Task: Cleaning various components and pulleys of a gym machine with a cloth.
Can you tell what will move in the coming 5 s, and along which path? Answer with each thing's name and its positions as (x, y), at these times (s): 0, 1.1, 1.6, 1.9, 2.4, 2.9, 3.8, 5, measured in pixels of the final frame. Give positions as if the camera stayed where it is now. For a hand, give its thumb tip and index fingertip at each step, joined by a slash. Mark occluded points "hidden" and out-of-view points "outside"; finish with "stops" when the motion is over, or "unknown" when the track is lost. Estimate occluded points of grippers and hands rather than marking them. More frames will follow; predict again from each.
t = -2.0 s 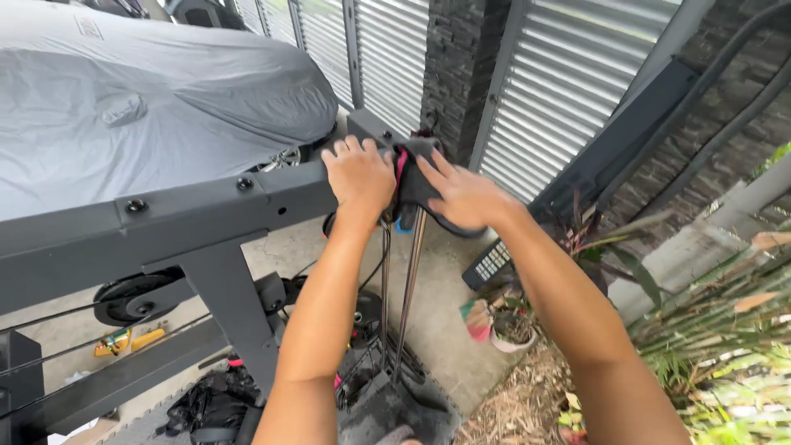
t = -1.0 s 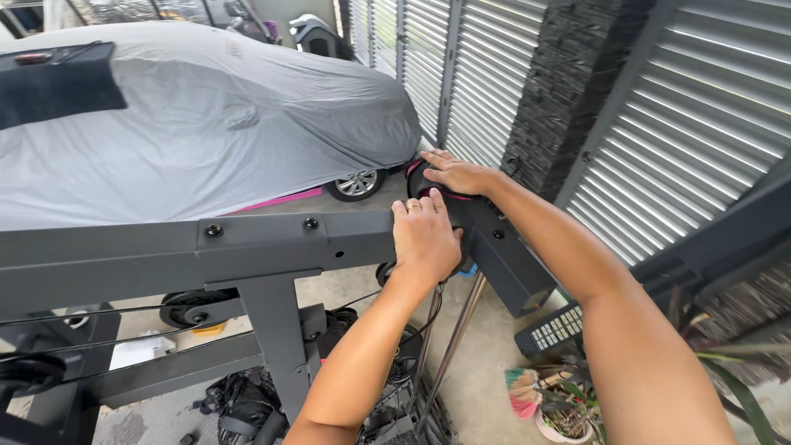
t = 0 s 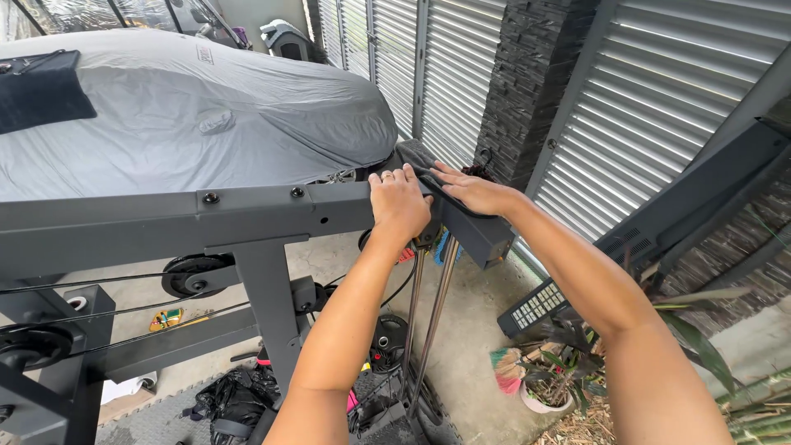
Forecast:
pink and gray cleaning cloth: (440, 189) (397, 161) (422, 162) (481, 192) (515, 229) (464, 179) (459, 167) (535, 225)
left hand: (430, 198)/(404, 163) (428, 197)/(399, 164) (433, 193)/(408, 160) (445, 191)/(418, 155) (446, 191)/(417, 154) (443, 194)/(418, 153) (452, 187)/(431, 148) (453, 181)/(434, 140)
right hand: (446, 189)/(432, 171) (400, 156)/(389, 144) (424, 147)/(435, 157) (472, 175)/(465, 191) (519, 214)/(503, 208) (457, 168)/(452, 185) (467, 164)/(460, 169) (528, 237)/(535, 220)

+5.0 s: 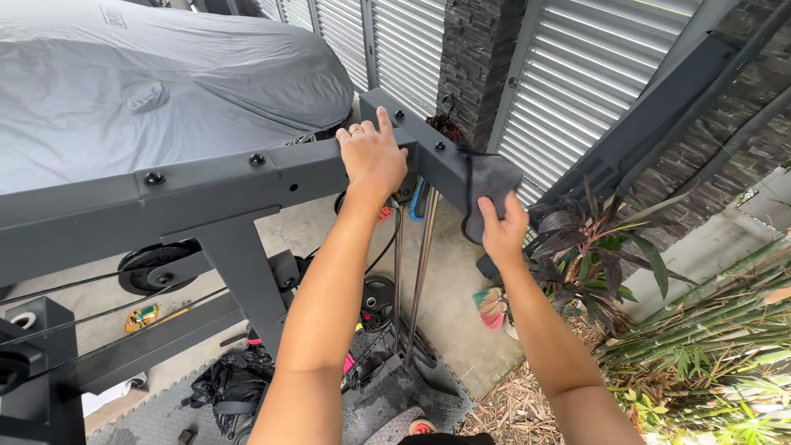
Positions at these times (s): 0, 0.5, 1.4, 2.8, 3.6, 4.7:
pink and gray cleaning cloth: (489, 188) (454, 165) (432, 166) (385, 190) (418, 202) (385, 168)
left hand: (403, 150)/(376, 107) (403, 145)/(378, 110) (392, 184)/(390, 161) (371, 206)/(356, 185) (388, 210)/(379, 185) (367, 215)/(350, 191)
right hand: (483, 201)/(489, 183) (434, 198)/(437, 179) (423, 209)/(425, 191) (402, 182)/(391, 174) (431, 193)/(427, 176) (382, 182)/(392, 153)

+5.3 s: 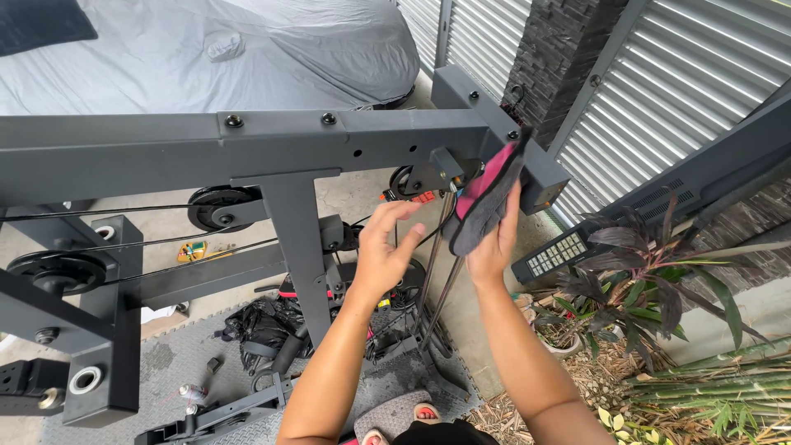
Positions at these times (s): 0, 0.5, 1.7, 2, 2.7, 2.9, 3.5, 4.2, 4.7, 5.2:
pink and gray cleaning cloth: (486, 198) (371, 166) (272, 170) (278, 176) outside (24, 184) (17, 210) outside outside (40, 283)
left hand: (422, 230)/(418, 207) (293, 250)/(283, 237) (234, 263)/(230, 253) (231, 277)/(228, 270) (99, 279)/(14, 267) (137, 266)/(55, 251) (174, 282)/(84, 261) (5, 354)/outside (40, 358)/outside (23, 373)/outside
right hand: (487, 208)/(508, 178) (338, 191)/(351, 170) (271, 176)/(256, 148) (266, 189)/(262, 150) (17, 232)/outside (16, 227)/outside outside outside outside (24, 296)/(10, 248)

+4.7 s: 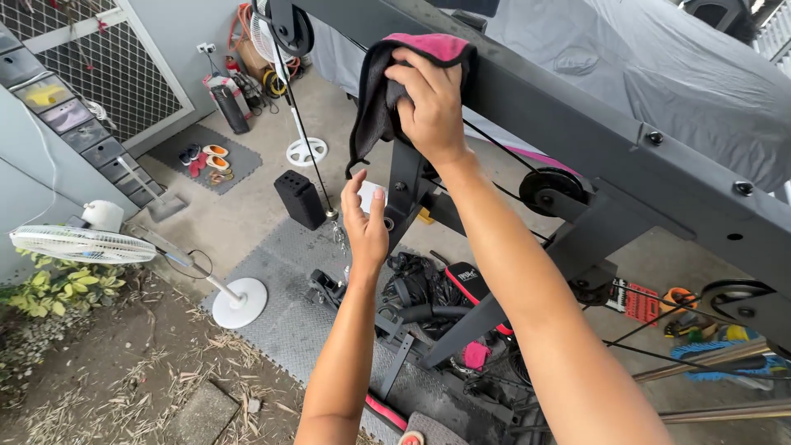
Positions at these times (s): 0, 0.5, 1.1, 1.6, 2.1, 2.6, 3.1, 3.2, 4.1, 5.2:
pink and gray cleaning cloth: (402, 80) (397, 144) (383, 151) (386, 153) (371, 96) (380, 181) (373, 175) (388, 132) (415, 260) (354, 219)
left hand: (379, 191)/(362, 172) (362, 191)/(350, 174) (367, 191)/(346, 173) (372, 192)/(349, 174) (374, 190)/(353, 170) (335, 189)/(332, 170) (349, 194)/(338, 173) (358, 194)/(341, 165) (414, 274)/(405, 253) (366, 228)/(369, 211)
right hand: (409, 90)/(393, 71) (386, 145)/(403, 112) (373, 159)/(372, 124) (381, 163)/(372, 150) (370, 92)/(365, 75) (370, 203)/(372, 175) (374, 194)/(372, 189) (380, 161)/(381, 148) (405, 280)/(412, 253) (418, 301)/(415, 290)

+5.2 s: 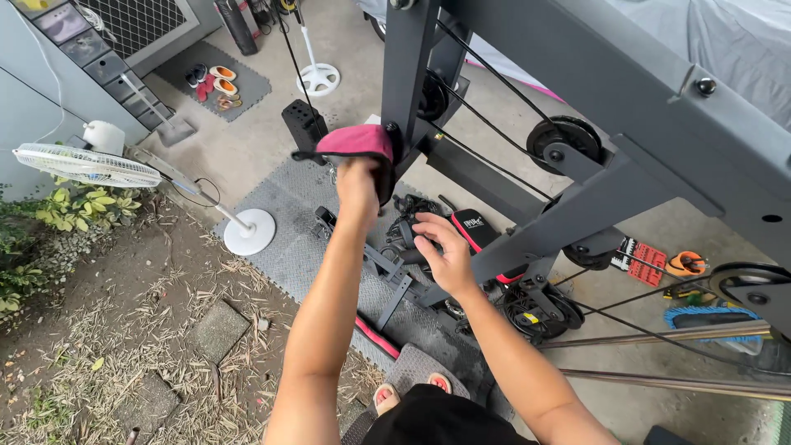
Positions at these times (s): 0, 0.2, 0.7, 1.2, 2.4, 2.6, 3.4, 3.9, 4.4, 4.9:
pink and gray cleaning cloth: (358, 148) (373, 144) (373, 138) (291, 148) (374, 166) (359, 169) (358, 169) (374, 163) (351, 181) (350, 161)
left hand: (371, 160)/(374, 141) (398, 139)/(393, 131) (397, 135)/(397, 125) (300, 135)/(292, 117) (388, 181)/(384, 179) (378, 170)/(367, 158) (374, 173)/(370, 158) (386, 181)/(389, 168) (376, 184)/(363, 167) (349, 156)/(354, 144)
right hand: (417, 239)/(415, 227) (422, 240)/(419, 230) (415, 246)/(411, 237) (420, 247)/(417, 239) (419, 255)/(414, 248) (424, 255)/(419, 248) (405, 254)/(400, 248) (418, 259)/(411, 253) stops

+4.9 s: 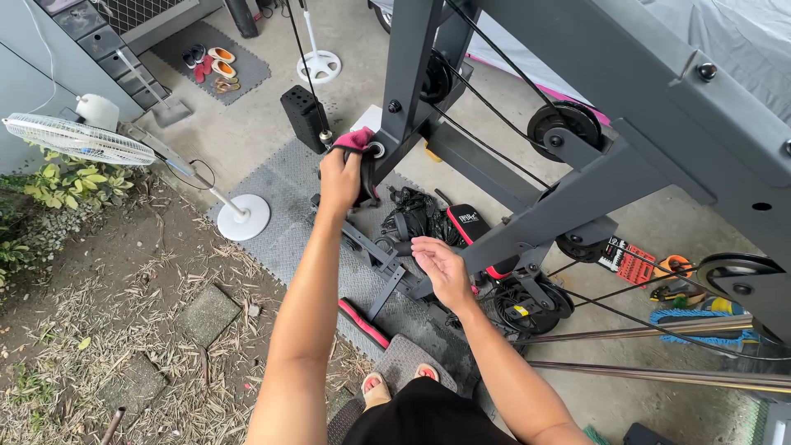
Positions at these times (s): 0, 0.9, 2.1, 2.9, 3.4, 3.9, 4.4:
pink and gray cleaning cloth: (356, 151) (356, 178) (399, 193) (421, 155) (413, 168) (454, 205) (442, 135)
left hand: (355, 145)/(361, 133) (360, 174)/(368, 152) (335, 143)/(332, 119) (360, 125)/(366, 103) (393, 137)/(371, 102) (374, 125)/(357, 108) (382, 123)/(368, 115)
right hand: (420, 254)/(413, 248) (417, 260)/(411, 254) (368, 224)/(365, 214) (395, 158)/(386, 155) (396, 176)/(387, 162) (414, 222)/(439, 188) (430, 149)/(433, 135)

